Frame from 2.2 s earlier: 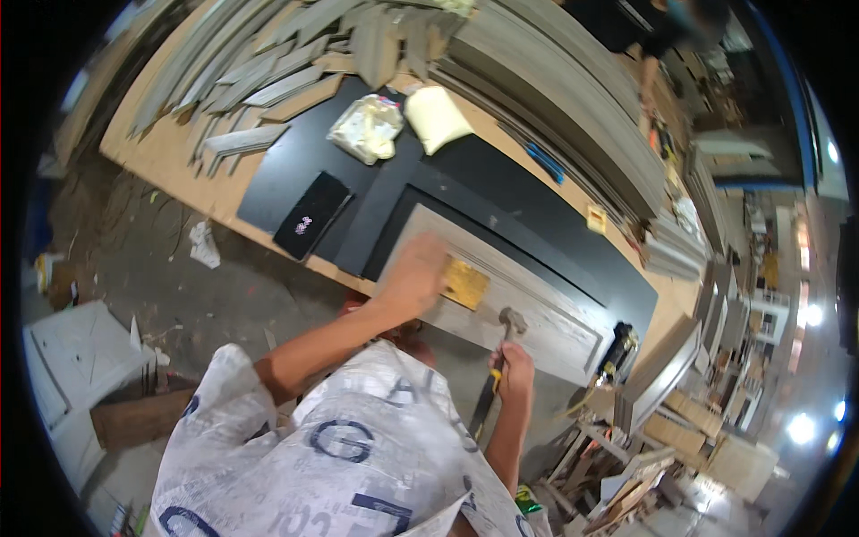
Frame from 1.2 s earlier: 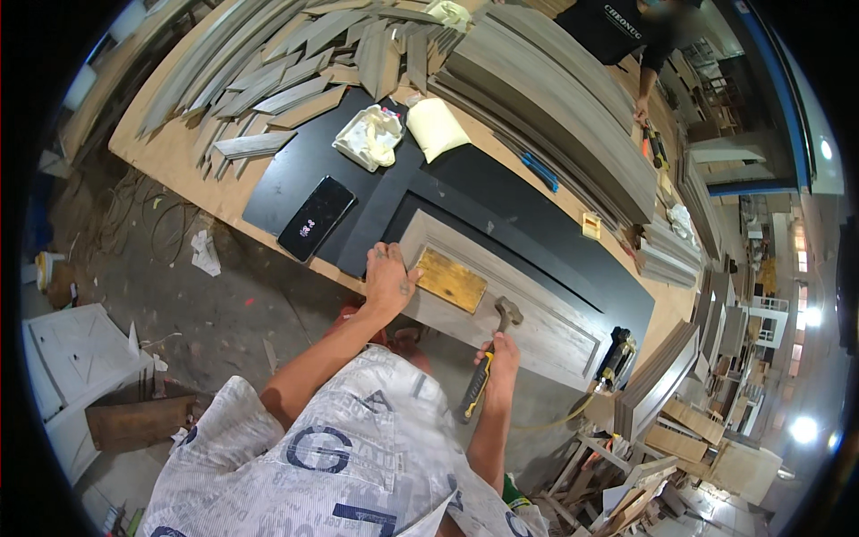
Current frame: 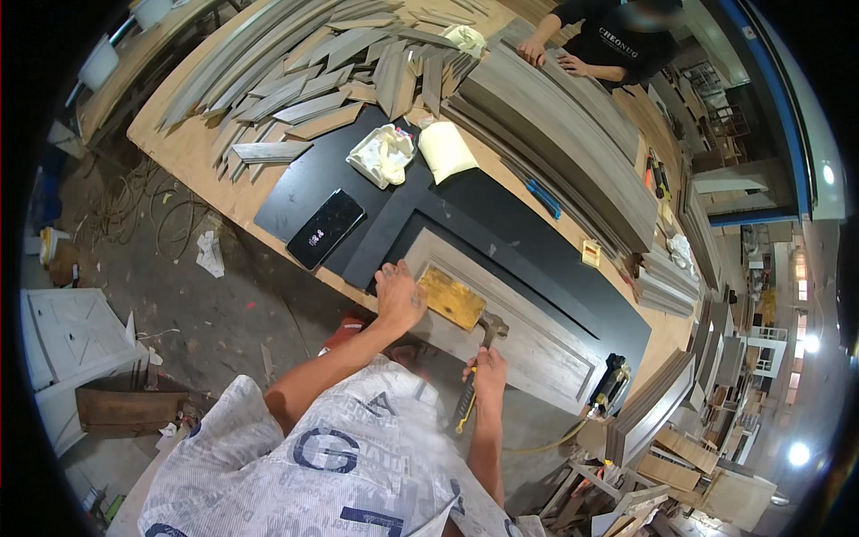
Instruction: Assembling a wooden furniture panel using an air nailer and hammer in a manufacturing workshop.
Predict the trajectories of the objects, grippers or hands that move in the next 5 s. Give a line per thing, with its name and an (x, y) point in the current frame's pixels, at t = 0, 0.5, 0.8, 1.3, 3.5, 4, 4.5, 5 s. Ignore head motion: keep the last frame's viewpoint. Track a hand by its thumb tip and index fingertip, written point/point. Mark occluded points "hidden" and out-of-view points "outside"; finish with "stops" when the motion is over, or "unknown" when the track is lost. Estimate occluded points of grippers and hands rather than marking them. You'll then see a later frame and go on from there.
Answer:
hammer with black and yellow handle: (478, 365) (481, 370) (482, 374) (478, 369) (534, 437) (552, 465) (552, 462) (525, 417)
yellowish wooden block: (451, 297) (452, 296) (450, 297) (449, 296) (523, 351) (557, 366) (559, 366) (552, 372)
left hand: (418, 289)/(403, 272) (424, 292)/(398, 259) (422, 290)/(393, 259) (425, 273)/(399, 236) (501, 359)/(524, 332) (541, 376)/(563, 351) (551, 378)/(568, 354) (577, 394)/(575, 385)
right hand: (482, 348)/(474, 353) (486, 353)/(478, 359) (487, 354)/(479, 359) (481, 351)/(475, 357) (545, 423)/(541, 416) (562, 455)/(560, 448) (557, 453)/(557, 446) (523, 407)/(534, 392)

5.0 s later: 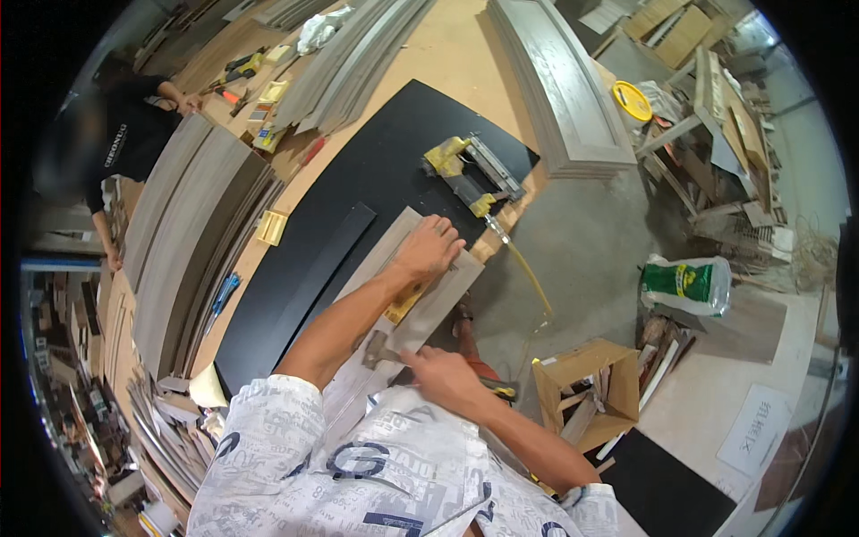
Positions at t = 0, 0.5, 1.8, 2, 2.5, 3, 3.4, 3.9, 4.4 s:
hammer with black and yellow handle: (440, 371) (426, 367) (430, 370) (427, 376) (425, 381) (428, 373) (430, 367) (449, 385) (510, 324)
left hand: (461, 247)/(451, 243) (465, 239)/(457, 238) (471, 245)/(461, 241) (471, 245)/(461, 242) (476, 249)/(468, 246) (476, 245)/(469, 243) (476, 243)/(469, 241) (458, 230)/(449, 226) (425, 219)/(410, 207)
right hand: (422, 376)/(408, 355) (404, 358)/(396, 334) (415, 378)/(412, 355) (412, 385)/(408, 360) (410, 386)/(410, 367) (412, 375)/(414, 361) (414, 375)/(415, 363) (428, 386)/(434, 375) (494, 329)/(498, 314)

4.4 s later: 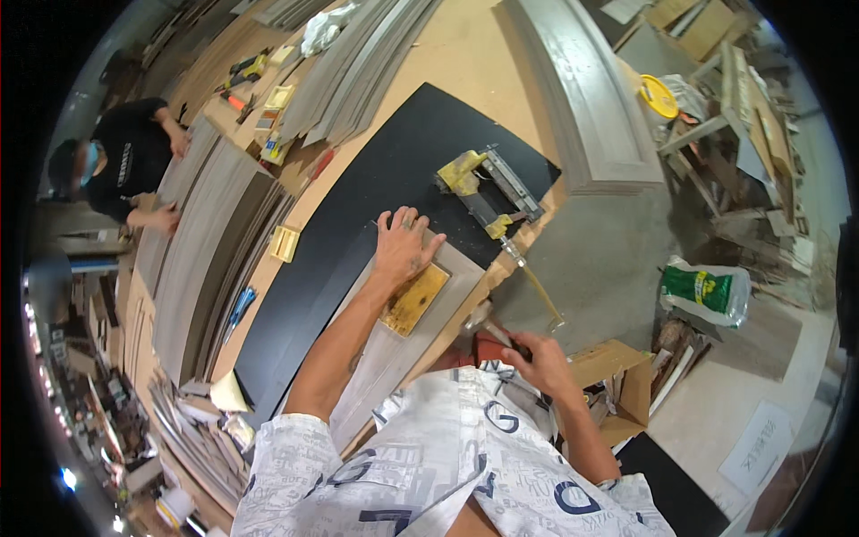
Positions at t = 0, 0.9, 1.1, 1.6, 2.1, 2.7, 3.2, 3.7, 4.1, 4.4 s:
hammer with black and yellow handle: (521, 350) (536, 262) (528, 259) (526, 284) (442, 375) (436, 378) (481, 366) (514, 274) (485, 252) (468, 238)
yellowish wooden block: (415, 298) (419, 287) (415, 287) (420, 291) (423, 306) (416, 300) (433, 285) (348, 239) (315, 224) (315, 224)
grey wooden cabinet door panel: (383, 341) (383, 341) (383, 341) (383, 341) (383, 341) (383, 341) (383, 341) (383, 341) (360, 365) (350, 367)
left hand: (439, 238)/(424, 223) (442, 305)/(415, 275) (443, 299)/(416, 267) (440, 287)/(430, 256) (475, 266)/(464, 258) (469, 253)/(461, 248) (458, 280)/(444, 254) (378, 264)/(352, 245) (306, 418)/(296, 433) (293, 412)/(287, 426)
right hand: (504, 356)/(510, 338) (518, 257)/(516, 253) (511, 253)/(508, 253) (507, 279)/(510, 277) (420, 381)/(418, 371) (414, 376)/(413, 370) (464, 372)/(471, 364) (493, 274)/(503, 270) (461, 250)/(458, 226) (444, 231)/(447, 221)

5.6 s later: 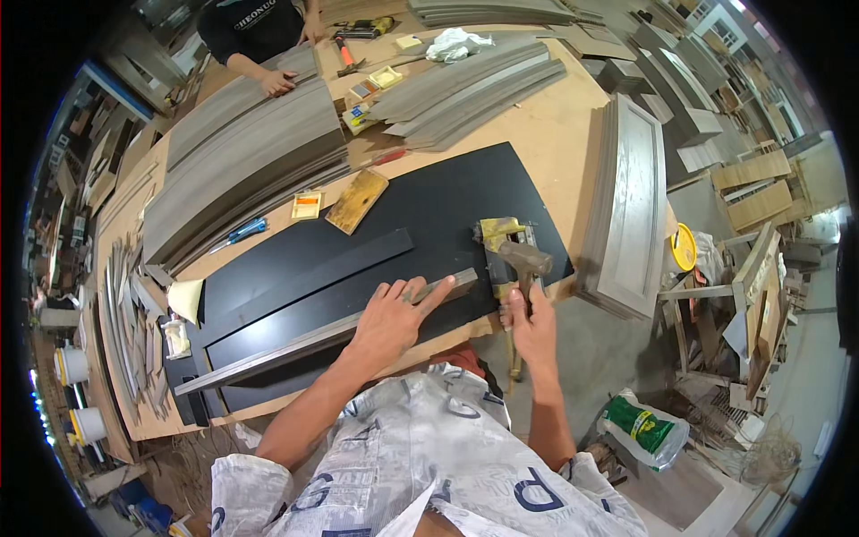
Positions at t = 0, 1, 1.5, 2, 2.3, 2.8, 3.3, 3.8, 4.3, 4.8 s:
hammer with black and yellow handle: (528, 309) (513, 318) (518, 317) (497, 317) (452, 332) (444, 338) (524, 312) (535, 315) (501, 314) (521, 337)
grey wooden cabinet door panel: (336, 336) (323, 339) (326, 335) (310, 343) (302, 345) (297, 349) (324, 337) (351, 327) (328, 336) (355, 319)
left hand: (413, 314)/(449, 281) (418, 319)/(447, 289) (347, 337)/(372, 312) (343, 340)/(369, 314) (336, 345)/(361, 318) (328, 353)/(349, 327) (338, 343)/(364, 319) (428, 307)/(464, 277) (346, 335)/(376, 310) (327, 293)/(329, 272)
right hand: (512, 292)/(508, 293) (494, 310)/(501, 297) (499, 304)/(507, 289) (475, 306)/(481, 290) (426, 324)/(433, 307) (419, 328)/(425, 311) (506, 295)/(516, 289) (525, 297)/(528, 293) (481, 300)/(488, 287) (502, 326)/(499, 323)

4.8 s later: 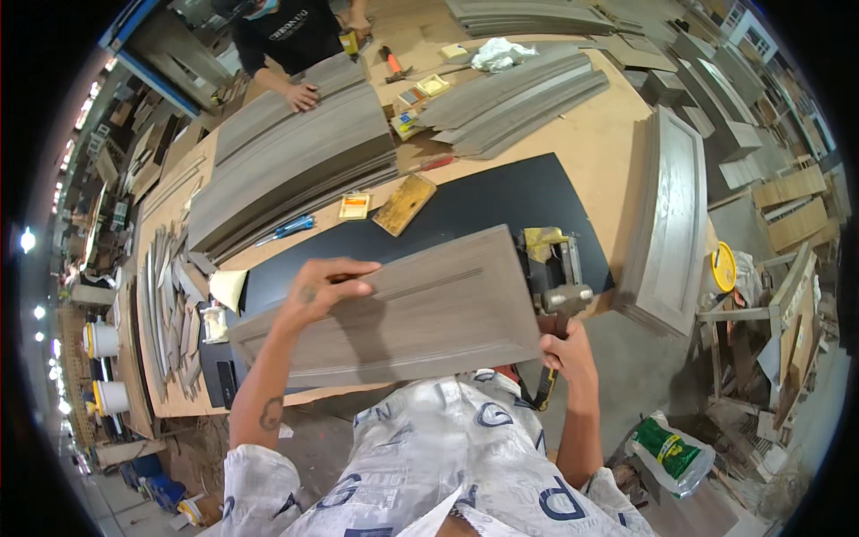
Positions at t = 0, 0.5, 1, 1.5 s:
hammer with black and yellow handle: (557, 346) (555, 365) (553, 354) (551, 322)
grey wooden cabinet door panel: (396, 315) (388, 351) (386, 344) (351, 330)
left hand: (370, 289)/(373, 270) (420, 306)/(408, 295) (356, 334)/(358, 298) (333, 342)/(364, 321)
right hand: (539, 334)/(536, 331) (536, 353)/(538, 356) (536, 331)/(537, 332) (545, 299)/(546, 288)

